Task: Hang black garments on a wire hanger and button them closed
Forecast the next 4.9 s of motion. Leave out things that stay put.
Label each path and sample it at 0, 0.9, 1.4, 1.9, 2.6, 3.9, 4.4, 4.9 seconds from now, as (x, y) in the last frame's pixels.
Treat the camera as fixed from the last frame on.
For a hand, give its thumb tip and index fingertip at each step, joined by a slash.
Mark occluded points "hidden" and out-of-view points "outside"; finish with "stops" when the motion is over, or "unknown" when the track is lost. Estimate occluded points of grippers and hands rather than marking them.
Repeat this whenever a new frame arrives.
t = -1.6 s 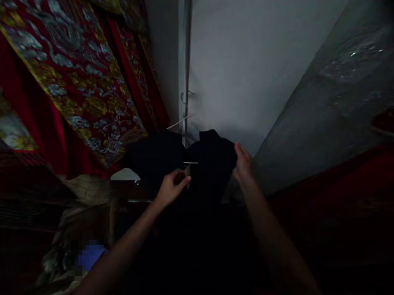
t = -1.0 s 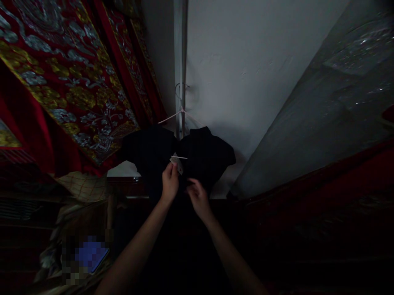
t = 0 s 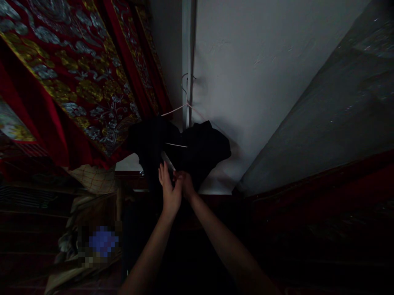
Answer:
black short-sleeved garment: (180, 176) (185, 177) (190, 178) (195, 181) (194, 180) (186, 176) (185, 177) (192, 177)
left hand: (179, 177)/(166, 163) (189, 187)/(189, 191) (198, 190)/(198, 195) (202, 160)/(197, 152) (200, 152)/(201, 152) (140, 136)/(142, 140) (136, 124)/(137, 119) (161, 153)/(159, 151)

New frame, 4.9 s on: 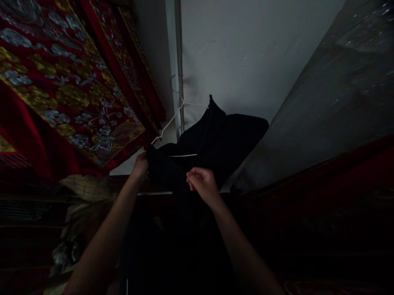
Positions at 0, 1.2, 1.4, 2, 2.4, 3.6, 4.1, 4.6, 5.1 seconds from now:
black short-sleeved garment: (187, 179) (185, 181) (187, 188) (199, 185) (198, 184) (181, 195) (176, 196) (181, 193) (186, 191)
left hand: (154, 156)/(152, 154) (148, 155)/(156, 160) (173, 164)/(168, 167) (218, 198)/(211, 175) (203, 176)/(202, 169) (163, 187)/(165, 179) (125, 169)/(129, 172) (140, 136)/(147, 128) (155, 134)/(157, 136)
right hand: (187, 174)/(189, 182) (191, 185)/(192, 196) (196, 186)/(196, 196) (199, 150)/(209, 140) (216, 134)/(213, 138) (182, 147)/(172, 138) (203, 153)/(201, 157) (206, 153)/(206, 160) (223, 154)/(222, 134)

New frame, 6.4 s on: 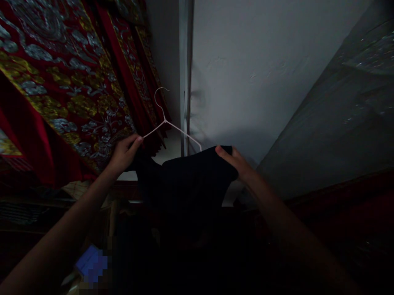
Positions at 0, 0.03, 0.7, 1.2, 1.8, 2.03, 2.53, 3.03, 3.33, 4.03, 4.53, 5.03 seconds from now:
black short-sleeved garment: (183, 201) (183, 202) (192, 215) (189, 209) (195, 185) (193, 207) (199, 193) (157, 265) (159, 257) (200, 195) (192, 207) (186, 210)
pink wire hanger: (164, 145) (163, 147) (176, 159) (177, 153) (191, 124) (195, 144) (174, 129) (159, 180) (155, 195) (195, 129) (185, 144) (189, 142)
left hand: (143, 140)/(143, 147) (142, 140)/(141, 149) (149, 151)/(141, 163) (151, 145)/(149, 153) (146, 122)/(145, 113) (168, 165)/(176, 156) (164, 152)/(161, 141) (164, 211)/(172, 210) (144, 183)/(142, 194) (167, 180)/(162, 174) (174, 178)/(175, 186) (179, 205)/(177, 216)

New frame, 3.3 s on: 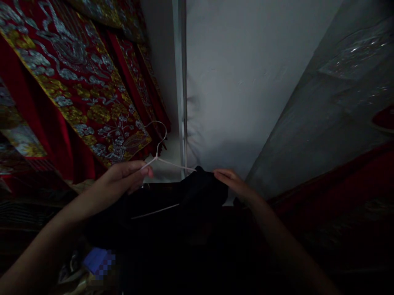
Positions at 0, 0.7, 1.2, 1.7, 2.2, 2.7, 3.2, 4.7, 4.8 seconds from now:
black short-sleeved garment: (163, 234) (197, 187) (191, 198) (185, 200) (192, 199) (193, 195) (191, 192) (194, 206) (193, 206)
pink wire hanger: (159, 184) (191, 129) (183, 143) (187, 141) (187, 141) (187, 141) (187, 141) hidden (199, 171)
left hand: (150, 172)/(148, 182) (169, 174)/(163, 169) (174, 174)/(176, 181) (179, 195)/(178, 206) (189, 202)/(192, 195) (192, 204)/(193, 208) (193, 199)/(195, 203) (179, 171)/(179, 164) (179, 173)/(179, 166)
right hand: (213, 172)/(210, 177) (247, 136)/(246, 140) (240, 146)/(237, 149) (188, 202)/(188, 203) (195, 199)/(197, 210) (193, 195)/(191, 206) (190, 152)/(188, 158) unknown

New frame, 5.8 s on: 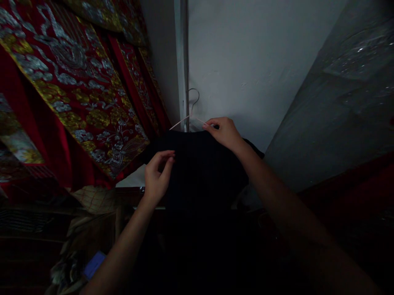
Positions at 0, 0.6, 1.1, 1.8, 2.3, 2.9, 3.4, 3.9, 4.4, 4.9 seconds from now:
black short-sleeved garment: (200, 187) (198, 180) (194, 188) (188, 189) (187, 188) (187, 188) (188, 187) (190, 187) (183, 192) (200, 198)
pink wire hanger: (190, 136) (190, 129) (190, 138) (184, 142) stops
left hand: (172, 158)/(173, 153) (182, 133)/(186, 130) (185, 143)/(188, 143) (181, 145)/(181, 146) (184, 146)/(186, 148) (185, 148)/(187, 150) (183, 143)/(184, 145) (188, 143)/(188, 143) (127, 156)/(131, 159) (177, 186)/(177, 188)
right hand: (203, 125)/(201, 129) (199, 121)/(200, 126) (201, 131)/(201, 134) (200, 135)/(201, 135) (187, 146)/(189, 152) (188, 151)/(193, 156) (185, 151)/(200, 152) (192, 151)/(195, 155) (198, 185)/(200, 190) (216, 197)/(218, 203)

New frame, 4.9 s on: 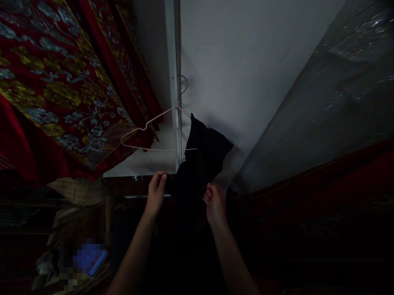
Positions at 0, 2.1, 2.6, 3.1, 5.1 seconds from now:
black short-sleeved garment: (192, 187) (169, 221) (169, 206) (176, 195) hidden
left hand: (168, 176)/(168, 177) (159, 195)/(164, 175) (138, 208)/(144, 203) (137, 170)/(141, 174) unknown
right hand: (208, 185)/(210, 191) (154, 184)/(144, 195) (186, 157)/(177, 154) (205, 153)/(201, 157) unknown

